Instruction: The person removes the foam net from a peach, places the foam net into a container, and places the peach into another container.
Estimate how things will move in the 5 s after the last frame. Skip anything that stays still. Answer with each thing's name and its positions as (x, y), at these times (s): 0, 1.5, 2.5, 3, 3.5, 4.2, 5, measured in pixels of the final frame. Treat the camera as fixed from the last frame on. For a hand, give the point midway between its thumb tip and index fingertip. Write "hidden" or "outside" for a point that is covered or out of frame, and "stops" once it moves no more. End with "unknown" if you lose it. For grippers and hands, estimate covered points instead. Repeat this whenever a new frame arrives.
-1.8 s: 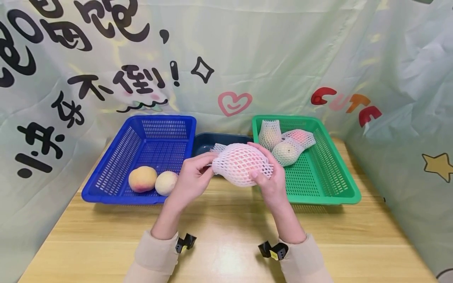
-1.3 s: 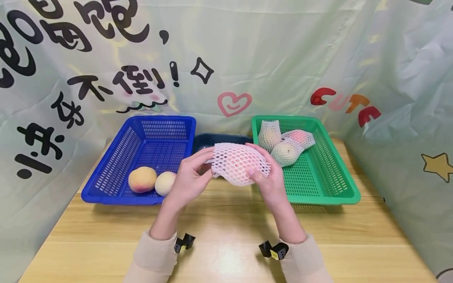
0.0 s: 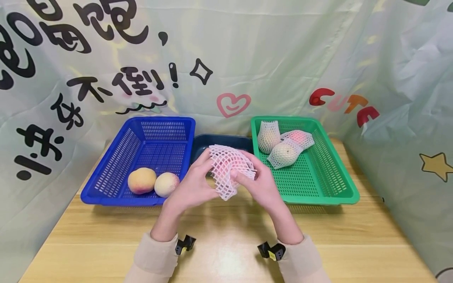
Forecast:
pink and cream peach: (229, 167) (221, 164) (138, 153) (128, 159) (135, 159) (140, 161) (139, 162)
white foam net: (231, 169) (241, 163) (224, 151) (221, 155) (223, 155) stops
left hand: (234, 179) (227, 165) (139, 151) (129, 156) (137, 156) (142, 158) (140, 150)
right hand: (238, 162) (256, 155) (241, 147) (236, 147) (221, 162) (216, 172) (218, 167)

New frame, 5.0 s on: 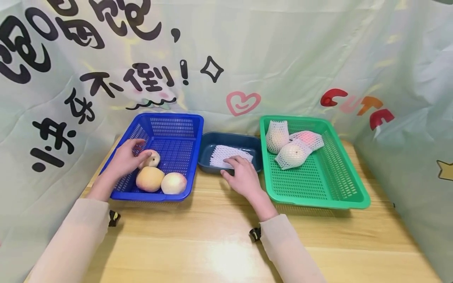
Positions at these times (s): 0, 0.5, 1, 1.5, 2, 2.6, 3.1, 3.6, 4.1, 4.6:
red and yellow peach: (292, 155) (292, 155) (292, 155) (292, 155) (292, 155) (294, 154) (293, 156) (292, 157) (294, 155) (297, 144)
white foam net: (292, 156) (292, 156) (292, 156) (292, 156) (292, 156) (292, 156) (291, 156) (291, 157) (293, 156) (295, 146)
left hand: (149, 147) (149, 153) (156, 177) (163, 198) stops
right hand: (226, 166) (233, 160) (257, 159) (290, 145) (294, 135) (294, 141) (292, 148) (291, 153) (293, 150) (297, 139)

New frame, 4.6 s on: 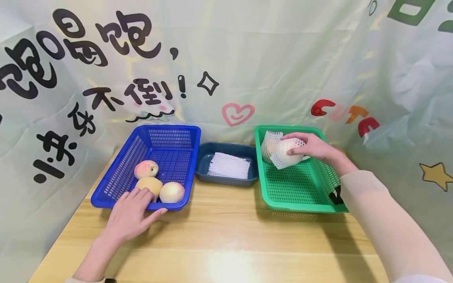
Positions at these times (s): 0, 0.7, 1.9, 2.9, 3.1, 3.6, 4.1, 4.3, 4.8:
red and yellow peach: (290, 151) (279, 152) (223, 212) (227, 221) stops
white foam net: (288, 153) (277, 153) (221, 214) (225, 221) stops
right hand: (289, 146) (279, 147) (221, 212) (226, 221) (226, 221) (235, 203) (269, 195) (281, 197) (297, 206)

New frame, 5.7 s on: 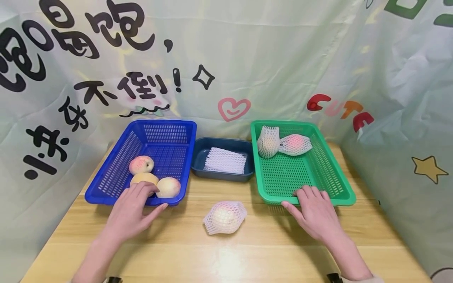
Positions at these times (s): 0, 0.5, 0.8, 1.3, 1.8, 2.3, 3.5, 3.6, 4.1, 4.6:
red and yellow peach: (226, 217) (226, 217) (226, 217) (226, 217) (226, 218) (226, 218) (227, 173) stops
white foam net: (225, 217) (225, 217) (225, 217) (227, 217) (227, 218) (227, 218) (230, 172) stops
left hand: (165, 198) (193, 192) (215, 197) (233, 205) (235, 217) (235, 218) (235, 176) stops
right hand: (294, 202) (293, 201) (293, 202) (293, 201) (293, 201) (293, 201) (281, 173) (276, 169) (247, 164) (235, 166)

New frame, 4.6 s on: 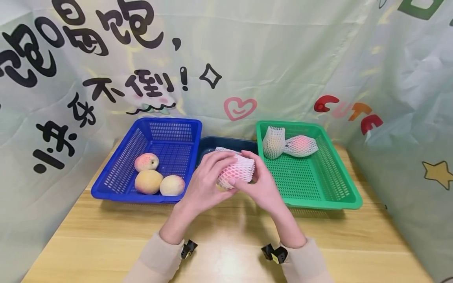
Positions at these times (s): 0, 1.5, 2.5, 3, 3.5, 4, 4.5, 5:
red and yellow peach: (232, 173) (245, 162) (245, 162) (242, 164) (239, 166) (235, 167) (231, 168) (228, 167)
white foam net: (236, 171) (245, 162) (246, 162) (242, 164) (239, 166) stops
left hand: (241, 175) (218, 156) (228, 168) (230, 167) (235, 173) (237, 174) (234, 172) (233, 175)
right hand: (241, 166) (257, 158) (259, 157) (255, 159) (250, 161) (244, 165) (247, 163) (251, 160)

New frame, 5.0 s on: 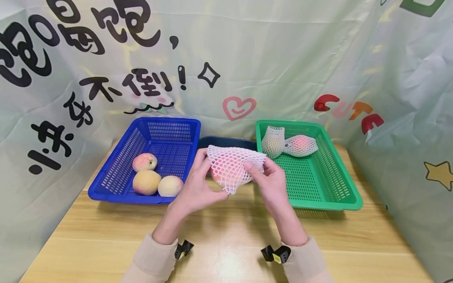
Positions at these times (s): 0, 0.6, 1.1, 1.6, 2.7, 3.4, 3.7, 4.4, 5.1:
red and yellow peach: (226, 168) (222, 167) (217, 164) (195, 151) (172, 160) (176, 162) (176, 163) (177, 168) (178, 168)
white foam net: (234, 167) (241, 164) (245, 163) (256, 152) (228, 159) stops
left hand: (231, 176) (228, 169) (223, 165) (202, 153) (175, 159) (178, 160) (181, 160) stops
right hand: (250, 160) (256, 158) (260, 157) (272, 151) (245, 152) (232, 164) (229, 166) stops

